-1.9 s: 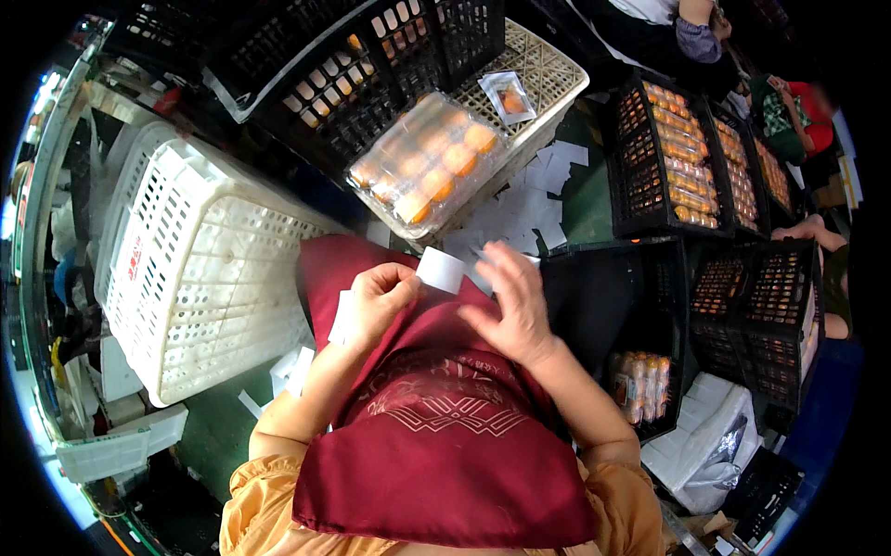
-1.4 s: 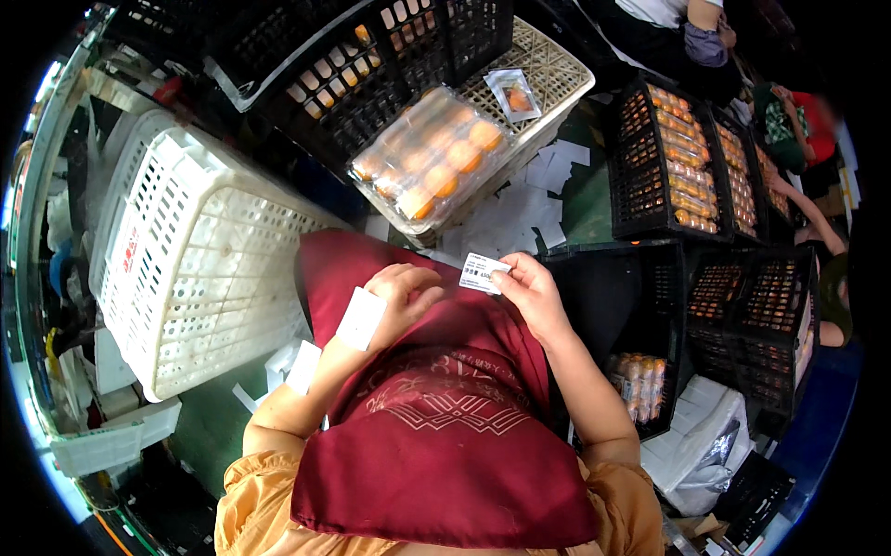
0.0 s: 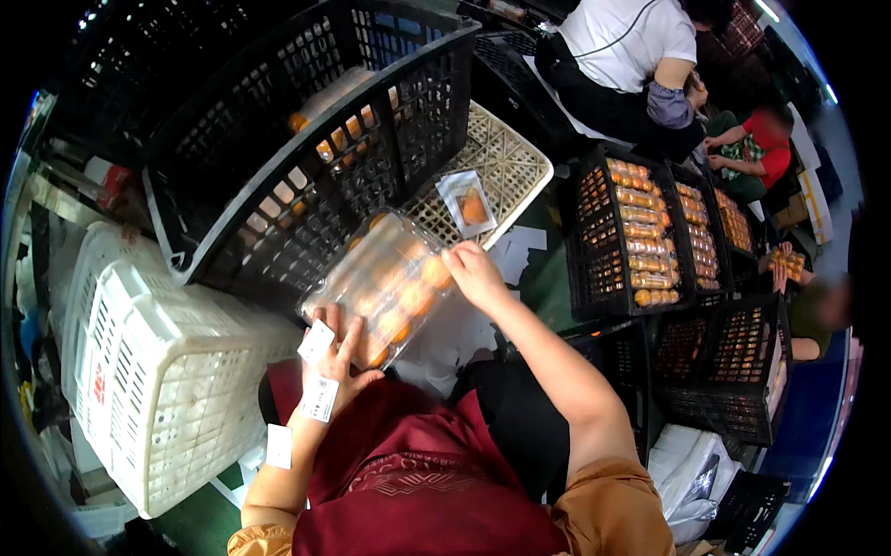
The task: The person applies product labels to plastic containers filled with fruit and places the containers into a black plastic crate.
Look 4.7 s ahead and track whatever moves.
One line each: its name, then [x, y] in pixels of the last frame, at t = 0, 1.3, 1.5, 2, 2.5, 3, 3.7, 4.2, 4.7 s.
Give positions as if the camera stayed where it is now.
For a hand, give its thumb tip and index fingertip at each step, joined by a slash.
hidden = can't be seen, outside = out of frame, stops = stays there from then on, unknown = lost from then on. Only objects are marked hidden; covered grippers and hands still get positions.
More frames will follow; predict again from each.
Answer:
fruit picture label: [469, 204] [483, 200] [502, 187] [433, 343] [398, 400] [407, 408] [479, 371] [416, 393] [390, 277]
small white printed label: [316, 342] [311, 346] [304, 346] [338, 374] [358, 405] [359, 412] hidden hidden [323, 359]
small white printed label: [320, 398] [306, 403] [304, 409] [331, 439] [344, 463] [349, 471] [350, 456] [330, 447] [326, 422]
small white printed label: [278, 446] [264, 450] [268, 454] [290, 480] [303, 503] [308, 508] [303, 497] [292, 491] [282, 465]
left hand: [374, 379]/[356, 318] [366, 378]/[352, 324] [360, 369]/[348, 325] [396, 395]/[395, 387] [411, 427]/[410, 421] [414, 433]/[413, 428] [424, 436]/[411, 392] [394, 413]/[387, 375] [366, 374]/[361, 339]
right hand: [446, 252]/[452, 258] [493, 194]/[499, 199] [511, 188]/[513, 200] [458, 344]/[461, 355] [429, 427]/[426, 420] [432, 428]/[429, 422] [485, 391]/[480, 383] [440, 360]/[437, 358] [402, 252]/[409, 252]

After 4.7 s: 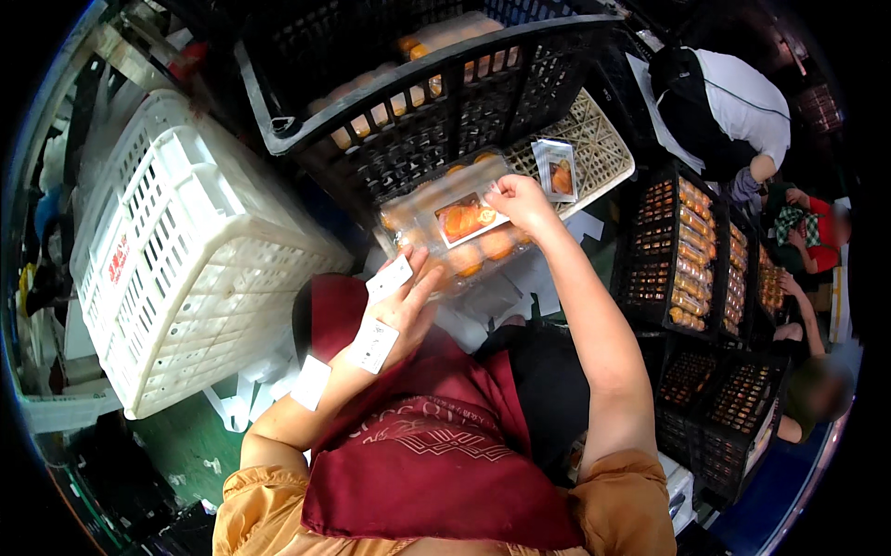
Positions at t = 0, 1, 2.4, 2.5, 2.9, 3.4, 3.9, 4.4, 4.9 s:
small white printed label: [388, 278] [409, 257] [433, 309] [447, 318] [462, 329] [479, 306] [495, 239] [493, 238] [506, 231]
small white printed label: [372, 345] [391, 318] [397, 365] [404, 370] [412, 375] [421, 356] [411, 336] [421, 319] [428, 291]
small white printed label: [310, 382] [324, 355] [320, 388] [322, 388] [323, 385] [334, 372] [333, 359] [344, 345] [351, 322]
left hand: [427, 304]/[437, 266] [445, 294]/[448, 241] [454, 349]/[477, 312] [460, 355]/[492, 325] [474, 365]/[497, 345] [467, 347]/[483, 330] [468, 309]/[484, 285] [466, 293]/[485, 255] [485, 273]/[497, 230]
right hand: [485, 196]/[491, 198] [482, 198]/[492, 197] [512, 247]/[512, 233] [493, 270]/[482, 277] [489, 310]/[474, 313] [500, 302]/[503, 297] [505, 230]/[508, 230] [501, 232]/[512, 228] [526, 258]/[523, 257]

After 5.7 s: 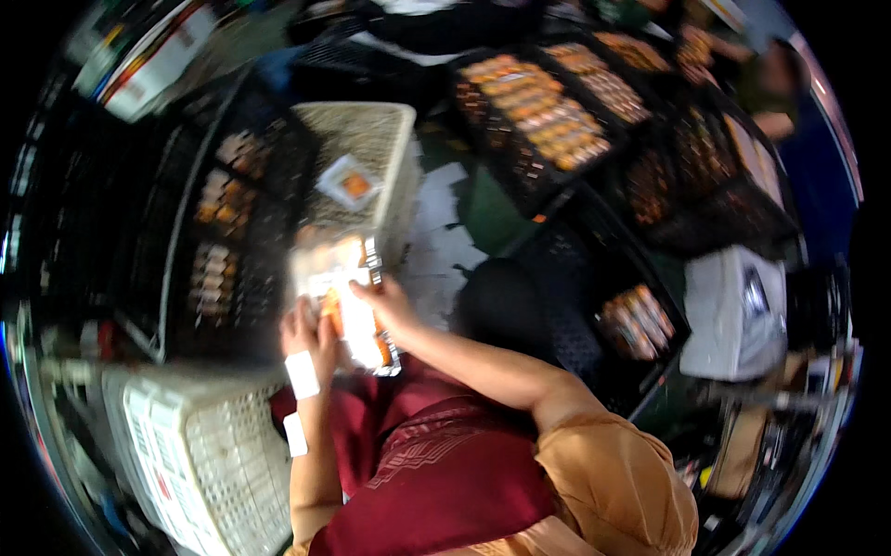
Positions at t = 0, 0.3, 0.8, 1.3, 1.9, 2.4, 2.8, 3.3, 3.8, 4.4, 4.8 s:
clear plastic container of orange fruit: [343, 300] [480, 258] [608, 327] [603, 342] [581, 342] hidden hidden hidden hidden hidden hidden
fruit picture label: [331, 303] [470, 271] hidden hidden hidden hidden hidden hidden hidden hidden hidden
fruit picture label: [351, 182] [351, 182] [351, 182] [351, 182] [351, 182] [374, 176] [348, 209] [355, 314] [353, 354] [418, 293] [370, 332]
small white printed label: [356, 299] [513, 261] hidden hidden hidden hidden hidden hidden hidden hidden hidden
small white printed label: [302, 374] [323, 397] [340, 395] [351, 392] [335, 389] [339, 395] [319, 388] [339, 415] [359, 428] [357, 402] [339, 408]
small white printed label: [295, 434] [316, 457] [328, 462] [319, 455] [317, 449] [315, 448] [301, 439] [325, 468] [336, 479] [335, 462] [327, 466]
left hand: [320, 319]/[300, 299] [358, 322]/[335, 281] [380, 329]/[369, 289] [399, 344]/[389, 311] [359, 344]/[345, 320] [364, 356]/[346, 325] [345, 332]/[339, 318] [374, 358]/[375, 355] [389, 372]/[386, 368] [404, 361]/[385, 332] [373, 358]/[363, 332]
right hand: [353, 283]/[352, 283] [523, 237]/[503, 237] [607, 332]/[616, 315] [620, 350]/[626, 338] [444, 206]/[451, 203] [383, 177]/[396, 172] [368, 204]/[372, 212] [392, 302]/[395, 288] [403, 361]/[399, 355] [436, 306]/[430, 301] [389, 305]/[389, 297]

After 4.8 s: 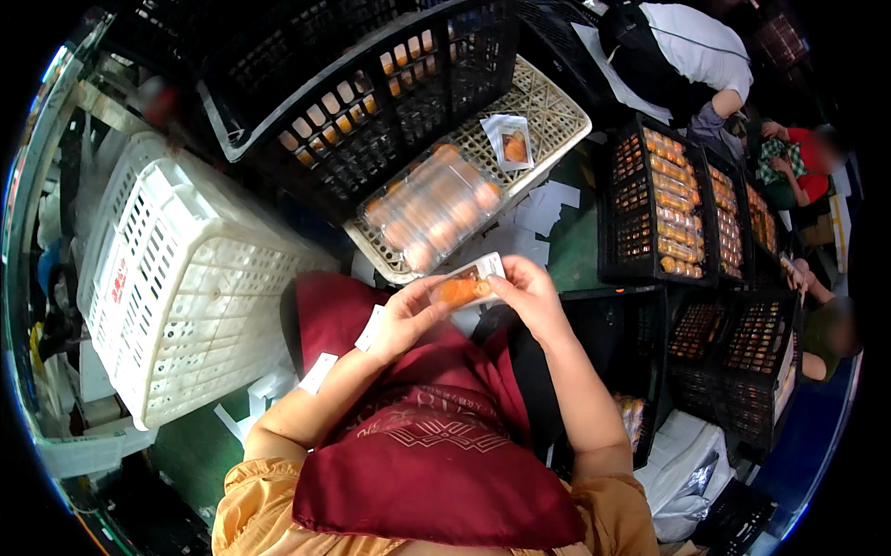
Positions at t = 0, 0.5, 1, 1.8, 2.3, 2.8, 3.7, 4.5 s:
fruit picture label: [466, 285] [440, 209] [436, 204] [428, 206] [434, 200] stops
small white printed label: [372, 328] [359, 312] [389, 294] [388, 294] [408, 307] [441, 264] [464, 222] [463, 220]
small white printed label: [317, 374] [311, 356] [330, 331] [326, 335] [333, 343] [337, 346] [337, 334] [342, 332]
left hand: [443, 307]/[447, 276] [411, 276]/[411, 248] [429, 259]/[429, 227] [429, 269]/[429, 231] [442, 298]/[444, 291] [451, 298]/[443, 289] [444, 270]/[449, 253] [447, 269]/[454, 241]
right hand: [494, 273]/[497, 265] [455, 191]/[456, 193] [456, 193]/[460, 191] [444, 219]/[445, 192] [429, 293]/[427, 280] [461, 260]/[462, 258] [476, 210]/[482, 208] [473, 211]/[479, 207]

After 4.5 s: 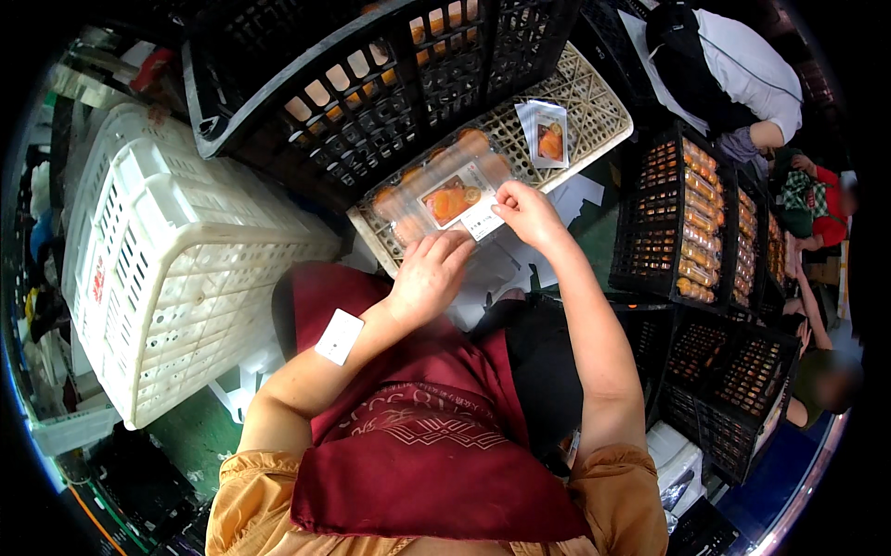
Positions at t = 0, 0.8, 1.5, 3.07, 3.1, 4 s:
clear plastic container of orange fruit: [443, 196] [443, 196] [513, 240] [573, 483] stops
clear plastic container of orange fruit: outside outside outside outside outside [433, 6]
fruit picture label: [454, 197] [454, 197] [511, 241] hidden hidden hidden
small white printed label: [482, 217] [513, 230] [546, 245] hidden hidden hidden
small white printed label: [340, 336] [377, 287] [328, 328] [305, 339] [319, 333] [374, 325]
left hand: [460, 273]/[472, 244] [501, 260]/[515, 214] [464, 242]/[461, 194] [436, 269]/[444, 248] [447, 274]/[454, 254] [472, 299]/[478, 278]
right hand: [495, 208]/[501, 204] [521, 226]/[524, 221] [542, 262]/[539, 241] [679, 338]/[687, 328] [688, 314]/[697, 302] [421, 55]/[408, 47]

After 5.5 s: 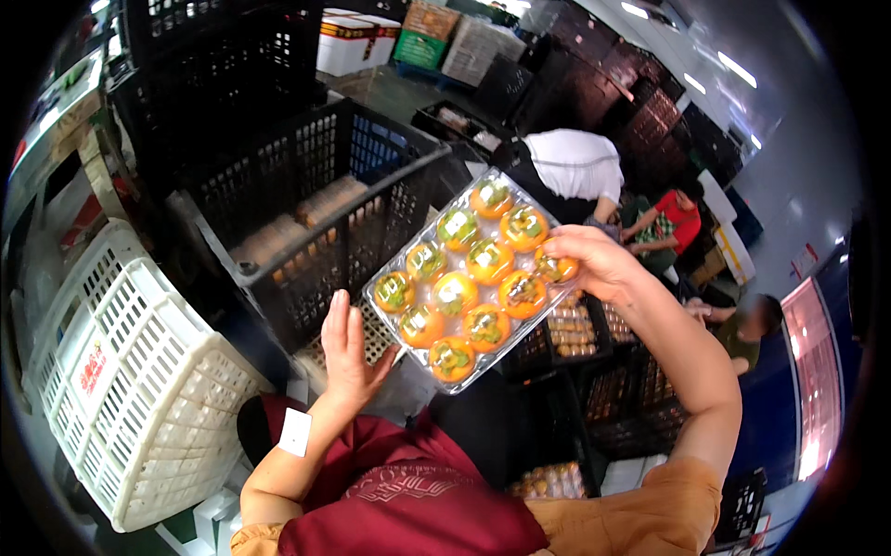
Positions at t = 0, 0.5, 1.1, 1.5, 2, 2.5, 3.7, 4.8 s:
clear plastic container of orange fruit: [472, 278] [485, 387] [484, 388] [476, 390] [482, 425] [465, 444] [474, 416] [469, 386]
small white printed label: [295, 431] [335, 469] [340, 479] [332, 477] [330, 477] [318, 491] [340, 487] [313, 503]
left hand: [390, 346]/[361, 304] [430, 411]/[435, 386] [425, 417]/[435, 397] [411, 411]/[411, 384] [409, 422]/[432, 405] [391, 413]/[407, 410] [485, 447]/[498, 415] [424, 423]/[440, 399]
right hand: [549, 243]/[538, 242] [542, 347]/[535, 339] [534, 389]/[543, 348] [525, 436]/[539, 381] [530, 451]/[525, 413] [507, 466]/[508, 439] [510, 425]/[493, 421] [499, 392]/[482, 388]

